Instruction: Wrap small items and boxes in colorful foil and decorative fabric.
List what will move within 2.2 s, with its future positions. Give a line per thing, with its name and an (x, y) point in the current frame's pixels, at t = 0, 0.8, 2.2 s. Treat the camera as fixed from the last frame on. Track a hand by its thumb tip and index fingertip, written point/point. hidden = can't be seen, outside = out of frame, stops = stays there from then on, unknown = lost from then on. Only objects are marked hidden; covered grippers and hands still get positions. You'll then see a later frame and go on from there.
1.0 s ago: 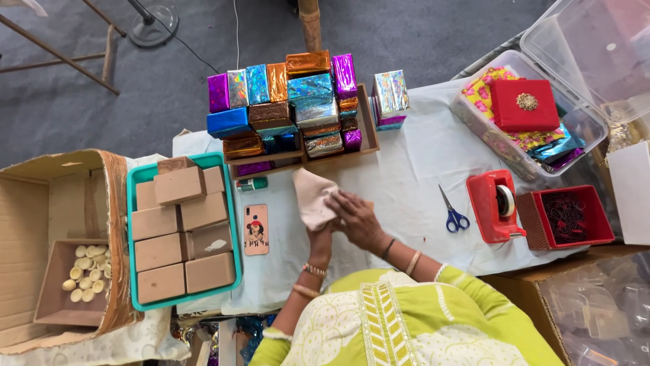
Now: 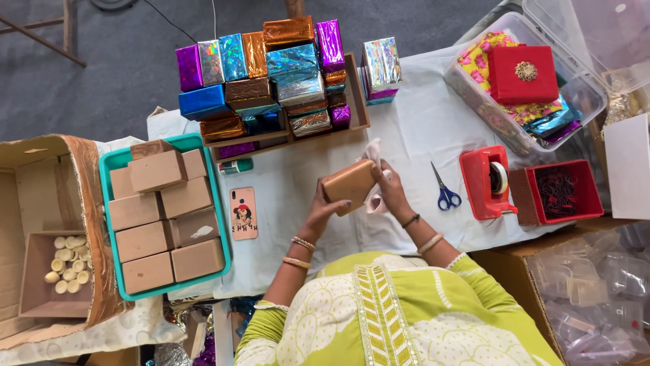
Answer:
tan rectangular block: (349, 186) (344, 189) (363, 184)
pale pink cloth: (375, 178) (367, 160) (372, 207)
left hand: (348, 201)/(335, 178) (339, 185)/(331, 179) (361, 206)/(346, 174)
right hand: (376, 167)/(366, 163) (367, 174)/(364, 167) (368, 194)/(366, 178)

